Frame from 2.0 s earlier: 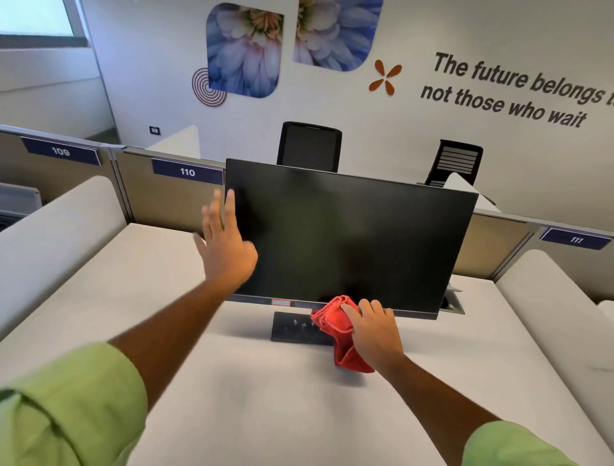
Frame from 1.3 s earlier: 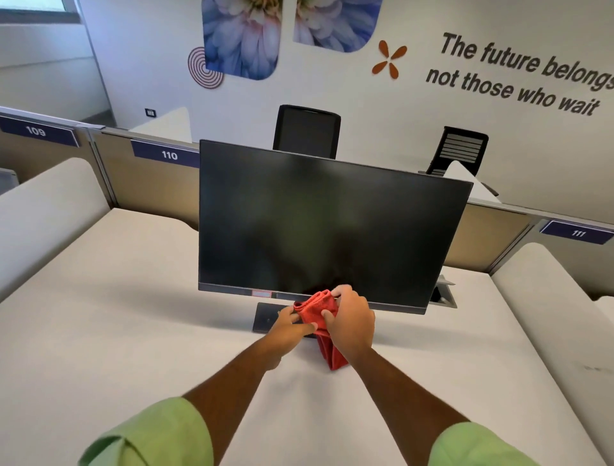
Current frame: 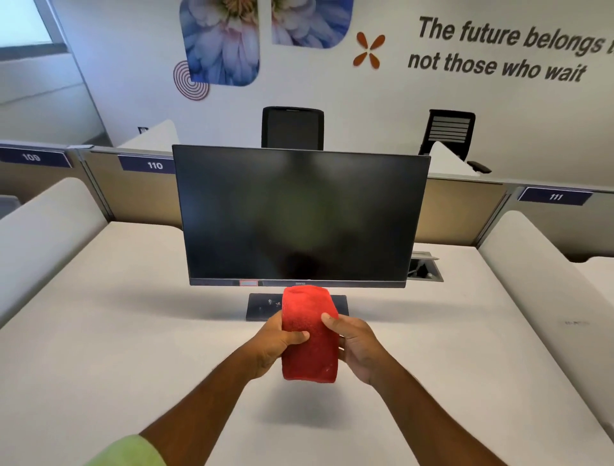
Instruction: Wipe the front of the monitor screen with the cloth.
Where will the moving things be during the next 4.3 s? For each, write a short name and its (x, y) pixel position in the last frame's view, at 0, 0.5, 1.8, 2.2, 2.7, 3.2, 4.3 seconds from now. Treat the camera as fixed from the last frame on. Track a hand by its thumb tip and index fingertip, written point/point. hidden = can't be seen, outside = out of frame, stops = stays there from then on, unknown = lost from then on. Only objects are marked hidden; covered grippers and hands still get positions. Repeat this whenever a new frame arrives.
red cloth: (309, 333) (280, 199) (313, 155) (254, 150) (388, 160) (282, 153) (421, 144)
left hand: (314, 331)/(304, 312) (217, 225)/(211, 207) (198, 187)/(187, 140) (198, 191)/(187, 141) (195, 193)/(191, 138) (190, 194)/(187, 141) (254, 178)/(250, 132)
right hand: (321, 315)/(318, 318) (287, 182)/(286, 177) (298, 166)/(289, 141) (238, 159)/(227, 134) (376, 176)/(368, 147) (262, 163)/(255, 137) (426, 179)/(437, 139)

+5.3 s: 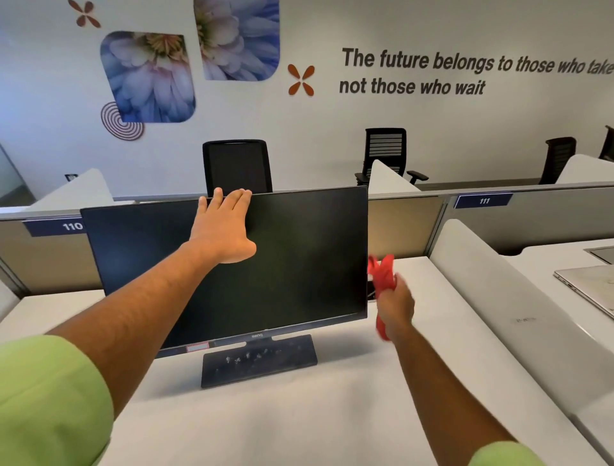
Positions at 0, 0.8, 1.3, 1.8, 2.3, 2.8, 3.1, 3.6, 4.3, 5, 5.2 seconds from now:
red cloth: (383, 288) (353, 329) (326, 369) (250, 336) (100, 308) (41, 274) (72, 216) (105, 266) (157, 382) (106, 279) (116, 323)
left hand: (244, 241)/(247, 187) (245, 241)/(249, 187) (253, 295)/(250, 252) (232, 314)/(238, 314) (79, 288)/(75, 288) (34, 266)/(12, 256) (72, 223)/(51, 205) (121, 282)/(87, 257) (124, 370)/(128, 371) (118, 298)/(91, 272) (130, 331)/(115, 320)
right hand: (387, 277)/(386, 272) (363, 323)/(362, 316) (344, 363)/(339, 347) (262, 313)/(256, 305) (170, 258)/(171, 211) (168, 247)/(180, 196) (166, 250)/(178, 197) (163, 245)/(177, 197) (164, 247)/(177, 198) stops

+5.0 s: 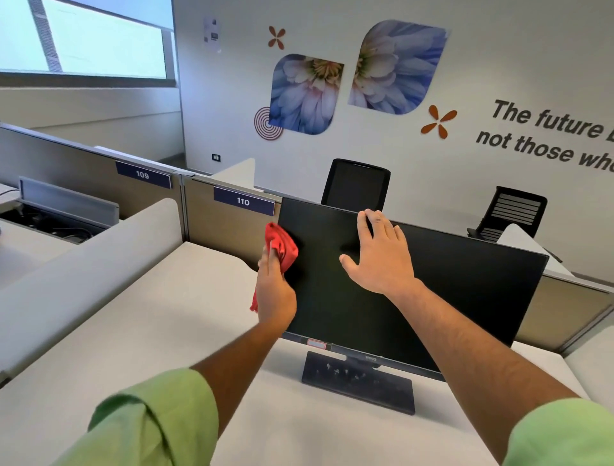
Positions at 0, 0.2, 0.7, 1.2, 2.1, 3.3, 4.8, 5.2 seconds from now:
red cloth: (278, 256) (268, 293) (262, 320) (342, 362) (380, 332) (394, 411) (395, 401) (375, 403)
left hand: (281, 275)/(271, 246) (277, 305)/(266, 291) (272, 323)/(257, 320) (348, 357)/(342, 363) (390, 354)/(388, 340) (383, 251)/(380, 222) (378, 243)/(377, 214) (377, 242)/(378, 213)
right hand: (340, 251)/(361, 209) (337, 251)/(359, 210) (340, 252)/(363, 211) (341, 255)/(364, 212) (386, 340)/(386, 337) (376, 406)/(400, 392) (382, 391)/(408, 378) (365, 393)/(376, 376)

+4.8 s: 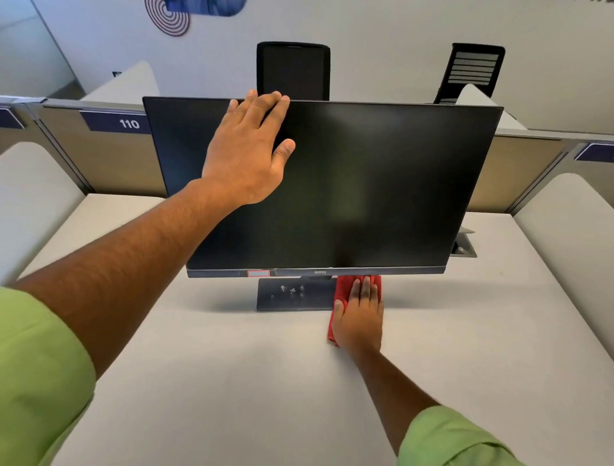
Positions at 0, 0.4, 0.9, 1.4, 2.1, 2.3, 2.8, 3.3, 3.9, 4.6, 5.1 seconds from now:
red cloth: (353, 303) (332, 311) (308, 311) (288, 312) (270, 318) (300, 312) (279, 323) (270, 319) (380, 327) (363, 315) (294, 308)
right hand: (339, 298)/(364, 278) (320, 307)/(332, 284) (286, 307)/(308, 282) (266, 307)/(284, 277) (253, 328)/(260, 293) (285, 309)/(300, 285) (267, 334)/(269, 303) (253, 328)/(252, 296) (356, 327)/(369, 311) (345, 314)/(360, 296) (266, 313)/(280, 282)

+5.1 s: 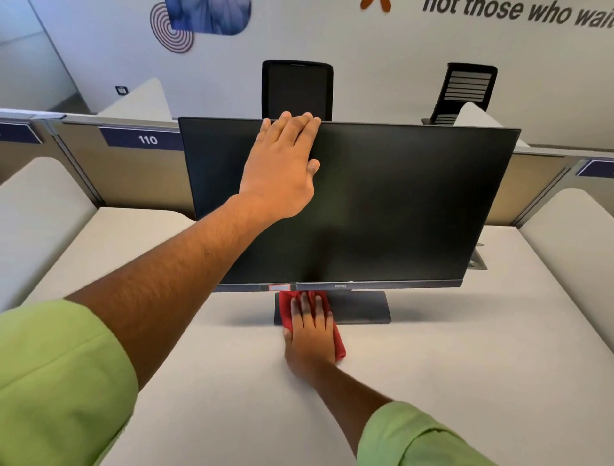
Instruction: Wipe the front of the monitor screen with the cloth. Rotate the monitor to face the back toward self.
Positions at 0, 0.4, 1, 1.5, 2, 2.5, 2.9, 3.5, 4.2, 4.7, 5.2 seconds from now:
red cloth: (311, 322) (280, 336) (381, 360) (493, 344) (525, 381) (529, 376) stops
black computer monitor: (343, 208) (343, 208) (343, 208) (343, 208) (343, 208) (343, 208) (353, 215) (347, 215) (347, 221) (364, 239) (398, 259)
left hand: (312, 158)/(312, 113) (314, 156)/(313, 111) (321, 167)/(318, 115) (373, 184)/(365, 131) (363, 221)/(348, 176) (288, 251)/(247, 217) (251, 236)/(188, 220) (246, 219)/(198, 207) (271, 241)/(223, 214) (321, 231)/(270, 193) (442, 204)/(403, 143)
right hand: (285, 327)/(298, 295) (269, 358)/(260, 329) (376, 362)/(372, 336) (504, 348)/(499, 328) (495, 343)/(498, 326) (476, 251)/(491, 225) (465, 234)/(487, 211) (470, 246)/(491, 222) (475, 284)/(496, 259) (486, 325)/(486, 282) (482, 365)/(470, 313)

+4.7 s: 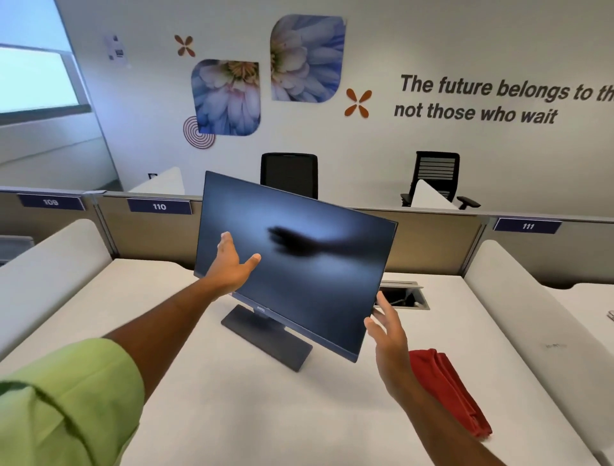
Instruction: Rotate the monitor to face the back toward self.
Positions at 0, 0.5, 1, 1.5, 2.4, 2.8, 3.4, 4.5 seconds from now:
black computer monitor: (288, 263) (295, 269) (293, 276) (279, 279) (253, 273) (243, 264) (240, 252) (246, 244)
left hand: (257, 257)/(227, 233) (318, 232)/(294, 198) (333, 237)/(329, 221) (309, 239)/(309, 235) (248, 250)/(255, 244) (211, 249)/(230, 239) (169, 237)/(199, 225) (180, 258)/(189, 215)
right hand: (366, 320)/(374, 294) (353, 343)/(353, 311) (324, 361)/(328, 321) (285, 377)/(293, 335) (202, 389)/(210, 341) (162, 374)/(185, 327) (189, 344)/(197, 307) (267, 334)/(280, 298)

